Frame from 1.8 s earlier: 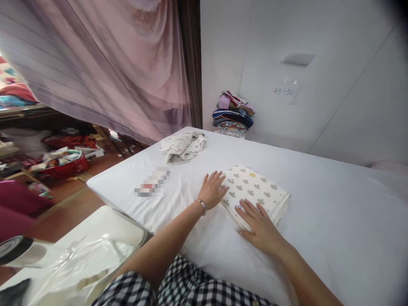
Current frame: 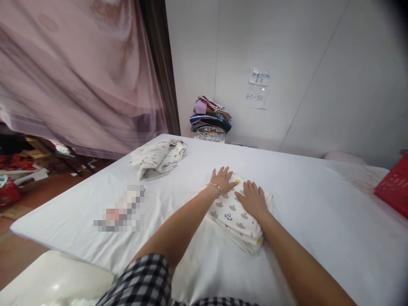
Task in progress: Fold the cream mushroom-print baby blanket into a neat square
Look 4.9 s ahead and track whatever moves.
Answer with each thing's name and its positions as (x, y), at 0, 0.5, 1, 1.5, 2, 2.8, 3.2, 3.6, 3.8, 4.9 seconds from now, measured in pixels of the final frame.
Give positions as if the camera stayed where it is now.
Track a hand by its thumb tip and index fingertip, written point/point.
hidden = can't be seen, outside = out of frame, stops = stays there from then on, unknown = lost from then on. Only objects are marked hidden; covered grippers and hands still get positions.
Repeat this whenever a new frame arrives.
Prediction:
cream mushroom-print baby blanket: (237, 209) (239, 211) (235, 210) (233, 186) (232, 194) (223, 204) (213, 203) (208, 203) (208, 203) (211, 202)
right hand: (237, 193)/(244, 183) (244, 191)/(247, 184) (252, 193)/(257, 191) (250, 191)/(252, 196) (251, 198)/(252, 204) (214, 210)/(210, 201) (222, 195)/(222, 194) (217, 202)/(217, 199) (219, 197)/(221, 202) (219, 199)/(217, 196)

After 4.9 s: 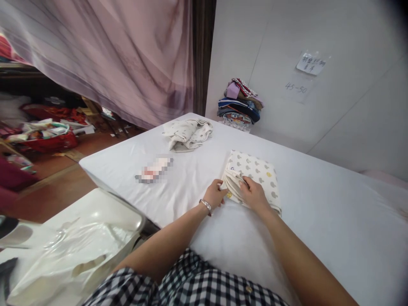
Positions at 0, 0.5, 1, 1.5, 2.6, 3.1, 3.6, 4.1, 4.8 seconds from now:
left hand: (229, 190)/(225, 186) (229, 186)/(223, 184) (236, 184)/(227, 193) (231, 186)/(225, 189) (226, 186)/(219, 190) (227, 186)/(222, 187) (225, 182)/(223, 178) (227, 180)/(224, 182) (223, 180)/(223, 182)
right hand: (242, 183)/(239, 180) (249, 180)/(248, 171) (248, 181)/(252, 169) (243, 187)/(238, 178) (251, 177)/(253, 174) (245, 181)/(249, 175) (255, 177)/(256, 173) (257, 175)/(260, 172) (258, 176)/(260, 174)

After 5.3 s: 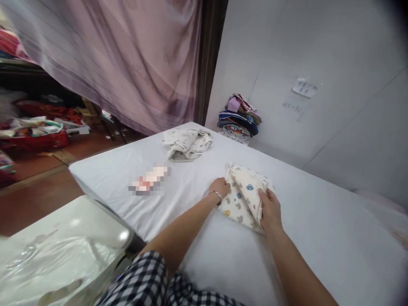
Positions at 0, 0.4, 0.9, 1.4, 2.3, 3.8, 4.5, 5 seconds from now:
left hand: (228, 186)/(226, 187) (228, 185)/(224, 186) (230, 198)/(223, 200) (227, 194)/(226, 196) (228, 203)/(226, 198) (230, 195)/(227, 196) (229, 206)/(222, 206) (231, 196)/(228, 195)
right hand: (259, 189)/(262, 187) (258, 191)/(259, 187) (250, 194)/(255, 187) (231, 210)/(235, 192) (231, 201)/(239, 186) (229, 204)/(241, 183) (240, 195)/(252, 177) (240, 195)/(251, 176)

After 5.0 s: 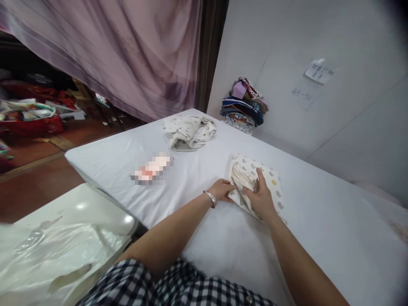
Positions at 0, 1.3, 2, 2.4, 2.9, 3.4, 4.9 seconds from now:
left hand: (236, 187)/(232, 186) (233, 186)/(232, 175) (241, 187)/(231, 173) (236, 190)/(232, 173) (234, 189)/(231, 173) (237, 185)/(232, 172) (228, 189)/(222, 176)
right hand: (246, 188)/(258, 169) (246, 191)/(250, 168) (243, 190)/(251, 171) (245, 188)/(253, 170) (253, 191)/(254, 170) (246, 194)/(244, 178) (283, 210)/(283, 205)

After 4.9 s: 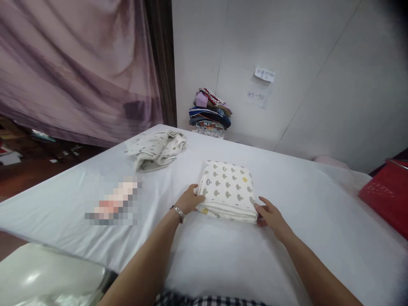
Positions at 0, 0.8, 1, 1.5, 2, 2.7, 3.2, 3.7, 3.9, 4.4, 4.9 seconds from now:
left hand: (204, 198)/(198, 186) (197, 198)/(196, 188) (197, 197)/(195, 187) (196, 197)/(195, 187) (195, 198)/(196, 182) (191, 186)/(186, 178) (208, 166)/(198, 160) (186, 198)/(185, 195) (186, 212)/(187, 203) (195, 213)/(192, 205) (200, 214)/(194, 208)
right hand: (257, 202)/(259, 197) (231, 186)/(237, 175) (231, 187)/(237, 178) (196, 186)/(198, 176) (220, 173)/(223, 165) (241, 179)/(244, 180) (254, 210)/(256, 197) (215, 215)/(209, 203) (207, 214)/(203, 200) (208, 217)/(203, 203) (209, 218)/(203, 205)

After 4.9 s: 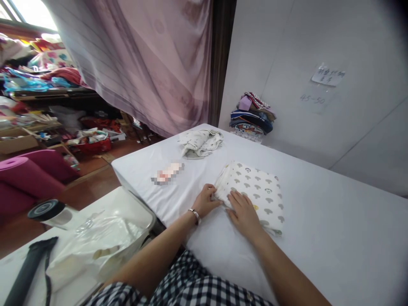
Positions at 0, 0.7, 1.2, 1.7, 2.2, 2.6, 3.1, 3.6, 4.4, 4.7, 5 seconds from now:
left hand: (222, 203)/(219, 196) (219, 195)/(216, 201) (222, 190)/(221, 187) (227, 188)/(221, 191) (226, 186)/(220, 189) (227, 178)/(225, 182) (232, 175)/(226, 179) (225, 174)/(223, 177) (229, 172)/(225, 171) (245, 191)/(238, 178) (244, 190)/(235, 177)
right hand: (230, 209)/(227, 197) (256, 199)/(261, 190) stops

